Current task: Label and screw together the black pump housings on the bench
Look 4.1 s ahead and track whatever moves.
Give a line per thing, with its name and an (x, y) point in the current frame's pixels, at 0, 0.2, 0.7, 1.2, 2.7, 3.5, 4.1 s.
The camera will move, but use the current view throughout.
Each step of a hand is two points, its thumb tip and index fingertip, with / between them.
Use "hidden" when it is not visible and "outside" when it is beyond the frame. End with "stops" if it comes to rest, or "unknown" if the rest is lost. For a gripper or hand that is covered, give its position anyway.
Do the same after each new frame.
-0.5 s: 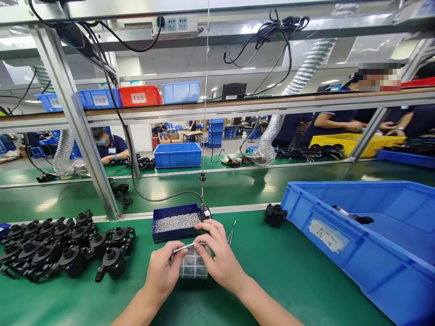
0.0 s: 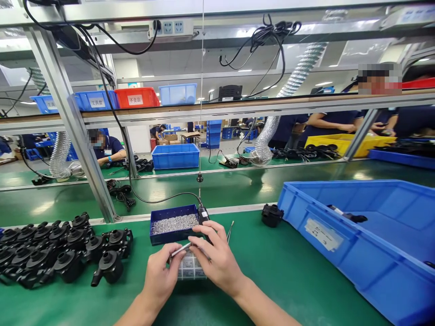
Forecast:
sheet of silver labels: (191, 264) (192, 266) (192, 266) (182, 252) (158, 259) stops
black pump housing: (272, 215) (272, 215) (272, 215) (272, 215) (190, 257) stops
left hand: (181, 250)/(183, 250) (181, 251)/(183, 250) (181, 251)/(181, 250) (167, 238)/(166, 235) (197, 265)/(186, 239) stops
right hand: (196, 243)/(191, 241) (196, 244)/(191, 243) (195, 244)/(192, 242) (207, 235)/(203, 234) (198, 255)/(200, 264) stops

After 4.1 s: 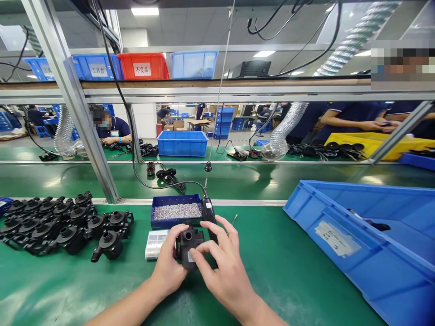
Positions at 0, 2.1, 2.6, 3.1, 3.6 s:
sheet of silver labels: (156, 244) (164, 242) (134, 235) (132, 229) (131, 224)
black pump housing: (109, 244) hidden hidden hidden (147, 278)
left hand: (194, 253)/(188, 229) (110, 263)/(116, 255) (111, 247)/(115, 228) (132, 212)/(134, 203) (138, 304)/(157, 267)
right hand: (199, 247)/(200, 255) (175, 254)/(164, 236) (145, 240)/(135, 232) unknown

